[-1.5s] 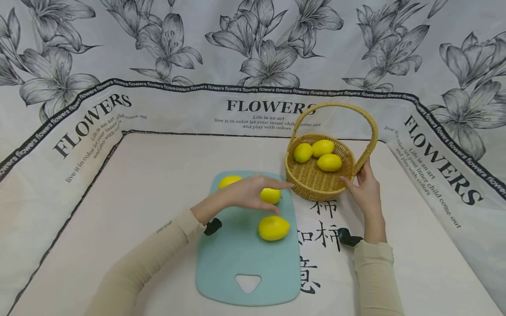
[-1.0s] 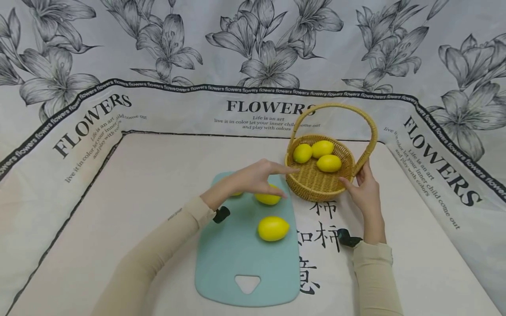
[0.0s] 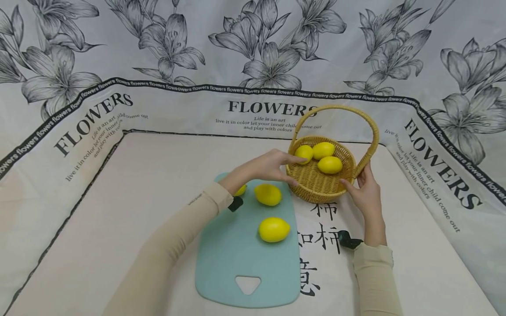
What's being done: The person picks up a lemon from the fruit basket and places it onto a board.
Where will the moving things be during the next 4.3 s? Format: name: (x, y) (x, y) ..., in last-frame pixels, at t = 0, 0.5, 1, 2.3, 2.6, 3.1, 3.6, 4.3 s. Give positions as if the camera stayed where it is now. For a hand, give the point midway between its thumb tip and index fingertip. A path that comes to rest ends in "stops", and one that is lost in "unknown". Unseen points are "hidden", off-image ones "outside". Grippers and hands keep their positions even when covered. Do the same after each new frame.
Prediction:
yellow lemon: (304, 154) (304, 154) (304, 154) (308, 154) (310, 154) (315, 154) (313, 154) (310, 155)
left hand: (311, 173) (314, 167) (316, 162) (324, 157) (325, 157) (326, 157) (321, 158) (318, 155)

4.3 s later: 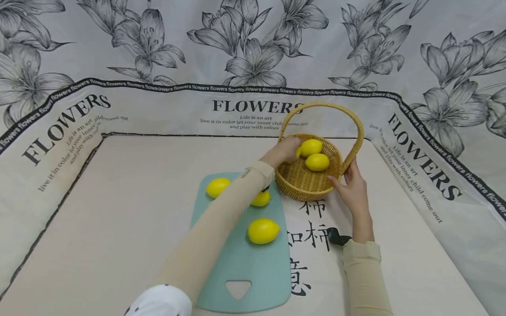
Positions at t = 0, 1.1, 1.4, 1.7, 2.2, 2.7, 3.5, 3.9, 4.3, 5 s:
yellow lemon: (297, 153) (294, 157) (295, 160) (295, 161) (295, 161) (297, 164) (299, 165) (299, 167) (296, 169) (278, 172)
yellow lemon: (259, 197) (259, 197) (258, 198) (256, 202) (255, 213) stops
left hand: (305, 153) (302, 155) (305, 159) (305, 161) (304, 161) (306, 163) (308, 164) (307, 165) (304, 167) (286, 170)

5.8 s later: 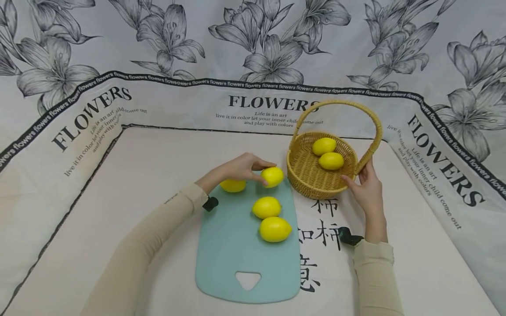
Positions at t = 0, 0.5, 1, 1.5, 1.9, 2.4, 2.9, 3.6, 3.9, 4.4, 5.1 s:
yellow lemon: (272, 176) (269, 180) (270, 183) (270, 185) (276, 191) stops
left hand: (280, 176) (279, 179) (279, 182) (281, 184) (282, 184) (282, 183) (287, 176) (305, 165) (312, 160) (323, 156) (338, 147)

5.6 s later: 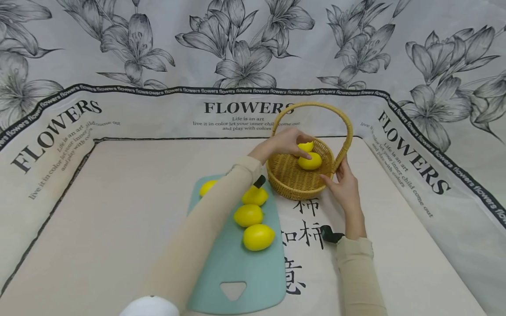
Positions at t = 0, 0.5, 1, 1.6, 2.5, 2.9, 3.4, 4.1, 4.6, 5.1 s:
yellow lemon: (310, 162) (310, 162) (311, 161) (312, 162) (315, 161) (315, 162) (314, 163) (307, 159) (306, 163) (296, 174)
left hand: (321, 149) (322, 152) (322, 157) (320, 159) (320, 163) (319, 164) (318, 165) (313, 158) (311, 161) (301, 171)

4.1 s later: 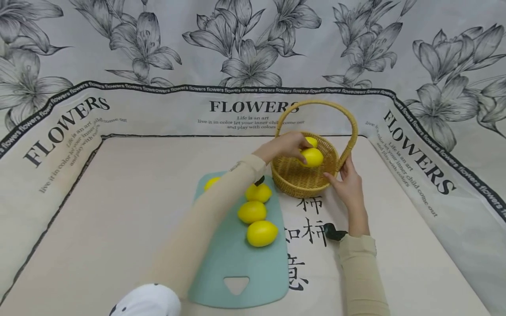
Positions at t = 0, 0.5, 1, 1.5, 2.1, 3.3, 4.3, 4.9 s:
yellow lemon: (311, 157) (310, 161) (300, 173) (280, 183) (239, 196) (221, 216) (219, 220) (222, 222)
left hand: (317, 156) (315, 159) (305, 169) (283, 179) (245, 193) (229, 213) stops

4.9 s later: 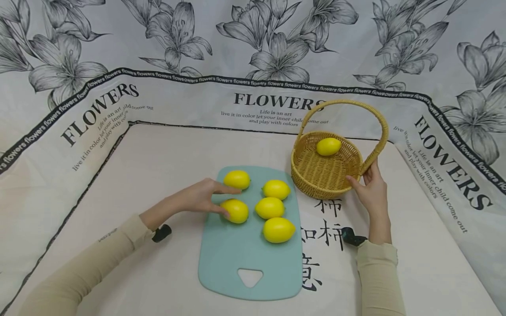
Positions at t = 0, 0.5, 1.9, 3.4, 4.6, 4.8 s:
left hand: (243, 204) (251, 192) (310, 158) (339, 144) stops

